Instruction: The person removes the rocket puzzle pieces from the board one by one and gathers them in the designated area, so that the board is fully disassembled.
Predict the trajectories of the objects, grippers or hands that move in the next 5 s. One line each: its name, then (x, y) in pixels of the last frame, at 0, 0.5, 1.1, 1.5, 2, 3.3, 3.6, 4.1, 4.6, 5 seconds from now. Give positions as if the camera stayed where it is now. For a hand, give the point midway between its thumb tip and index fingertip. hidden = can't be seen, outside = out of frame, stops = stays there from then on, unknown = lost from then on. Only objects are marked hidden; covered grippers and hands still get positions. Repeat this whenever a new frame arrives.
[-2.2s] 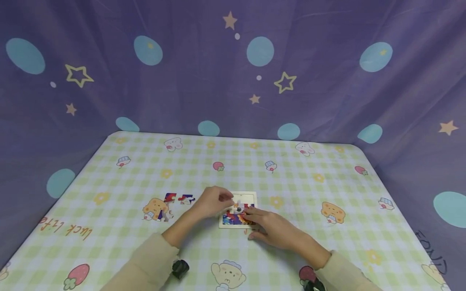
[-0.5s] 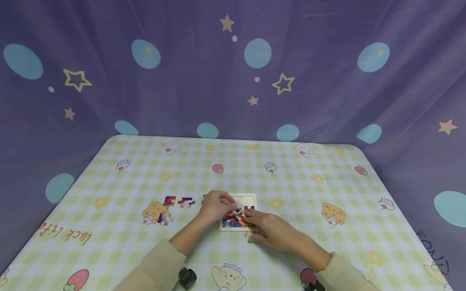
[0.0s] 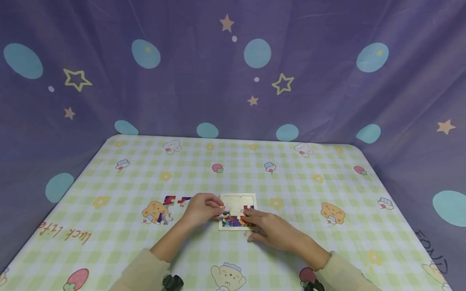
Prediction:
white puzzle piece with rocket window: (225, 214) (200, 220) (182, 219) stops
left hand: (218, 208) (193, 212) (175, 214) (176, 214) (176, 213) (238, 212) (240, 212) (239, 209) stops

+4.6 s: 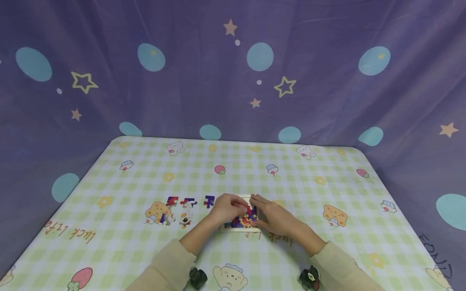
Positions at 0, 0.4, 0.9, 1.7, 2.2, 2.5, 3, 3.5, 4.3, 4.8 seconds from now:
red and purple edge puzzle piece: (250, 210) (250, 210) (247, 211) (219, 216) (208, 217) (207, 216) (209, 217) hidden hidden hidden
left hand: (242, 208) (243, 209) (238, 209) (210, 215) (200, 214) (198, 213) (207, 210) (224, 215) (226, 220) (227, 220)

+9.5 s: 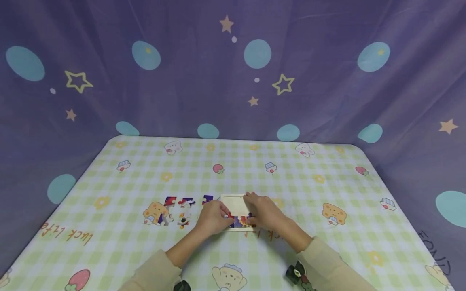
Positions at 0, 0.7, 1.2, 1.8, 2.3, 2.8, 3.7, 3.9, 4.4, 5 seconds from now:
turquoise and red corner puzzle piece: (231, 221) (229, 219) (229, 220) (224, 220) (197, 224) (165, 233) (158, 237) stops
left hand: (226, 219) (229, 220) (228, 219) (215, 217) (188, 220) (156, 229) (151, 224) (165, 217) (214, 215) (230, 220)

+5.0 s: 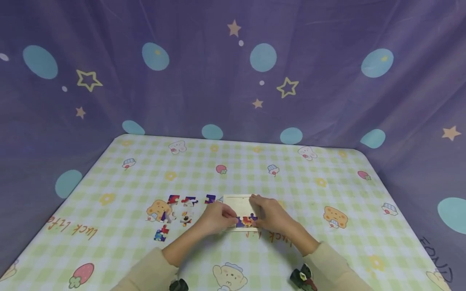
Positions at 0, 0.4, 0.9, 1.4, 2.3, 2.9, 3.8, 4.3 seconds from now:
purple and red puzzle piece with flame: (241, 221) (242, 222) (242, 221) (242, 219) (213, 219) (188, 231) (183, 232) (182, 233)
left hand: (232, 220) (232, 219) (232, 218) (232, 216) (203, 217) (178, 225) (173, 229) (182, 219)

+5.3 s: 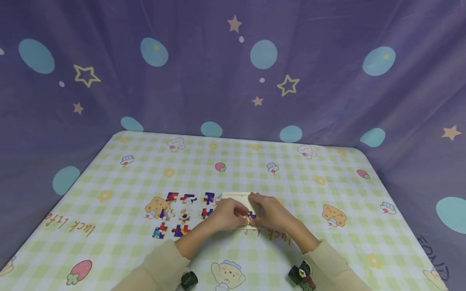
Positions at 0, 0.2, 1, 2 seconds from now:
purple and orange corner puzzle piece: (250, 217) (251, 219) (252, 218) (230, 225)
left hand: (242, 218) (244, 219) (246, 214) (225, 219)

